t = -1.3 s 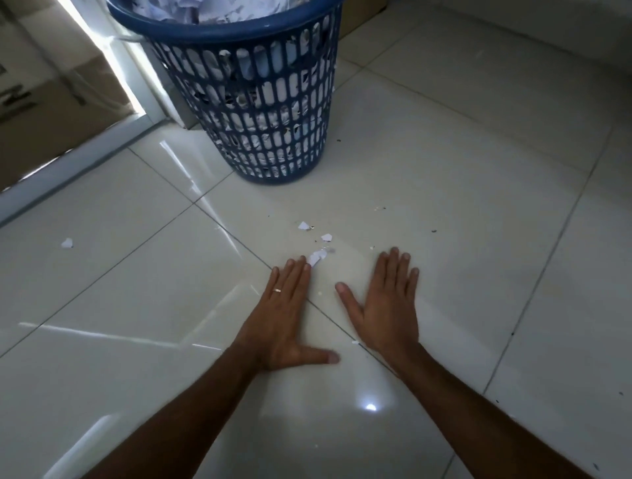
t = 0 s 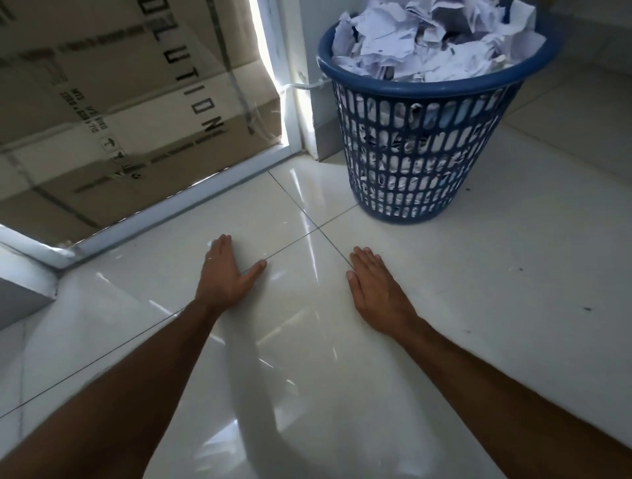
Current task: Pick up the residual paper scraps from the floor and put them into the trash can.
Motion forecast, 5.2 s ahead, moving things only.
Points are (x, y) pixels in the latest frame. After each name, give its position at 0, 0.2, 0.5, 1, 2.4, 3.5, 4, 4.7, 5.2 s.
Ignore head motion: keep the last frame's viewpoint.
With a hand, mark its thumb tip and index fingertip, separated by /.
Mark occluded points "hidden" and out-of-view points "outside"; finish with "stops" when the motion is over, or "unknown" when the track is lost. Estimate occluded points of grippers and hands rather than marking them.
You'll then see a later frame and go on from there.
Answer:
bunch of white paper scraps: hidden hidden (378, 295) hidden (448, 337) (474, 350) hidden hidden (551, 86)
left hand: (264, 260)/(228, 244) (259, 255)/(220, 243) (332, 280)/(309, 247) (482, 337)/(460, 284) (404, 311)/(406, 294) (446, 353)/(435, 346) (410, 328)/(416, 313) (432, 317)/(437, 291) (488, 152)/(498, 97)
right hand: (352, 274)/(354, 254) (352, 269)/(354, 249) (390, 281)/(387, 264) (548, 313)/(549, 292) (420, 332)/(433, 288) (473, 378)/(479, 330) (455, 336)/(446, 332) (475, 323)/(470, 317) (519, 112)/(529, 96)

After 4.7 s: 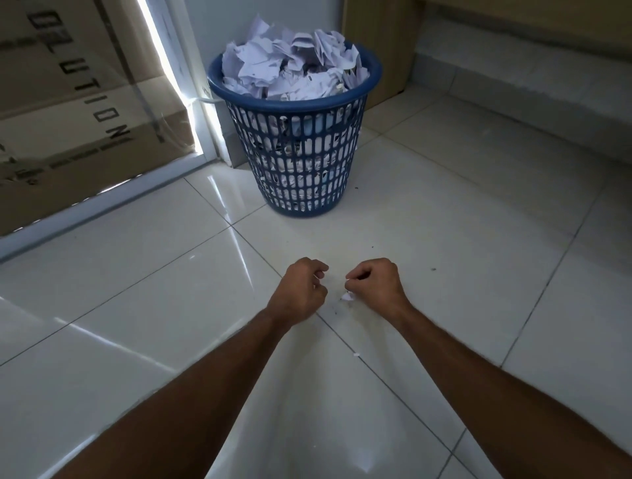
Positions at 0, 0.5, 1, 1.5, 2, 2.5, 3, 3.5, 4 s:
white paper scrap: (348, 296) (348, 296) (348, 296) (348, 296) (351, 299) (355, 301) (347, 221) (335, 102) hidden
left hand: (319, 286)/(324, 266) (325, 152)/(325, 114) (294, 85)/(285, 60) (324, 219)/(320, 203) (334, 311)/(334, 294) (358, 351)/(358, 340) (335, 326)/(337, 331) (303, 128)/(303, 136) (286, 65)/(284, 70)
right hand: (351, 287)/(347, 282) (340, 124)/(342, 114) (324, 62)/(309, 70) (354, 217)/(350, 210) (347, 298)/(349, 302) (363, 298)/(363, 301) (366, 299)/(364, 304) (342, 101)/(341, 116) (317, 68)/(312, 74)

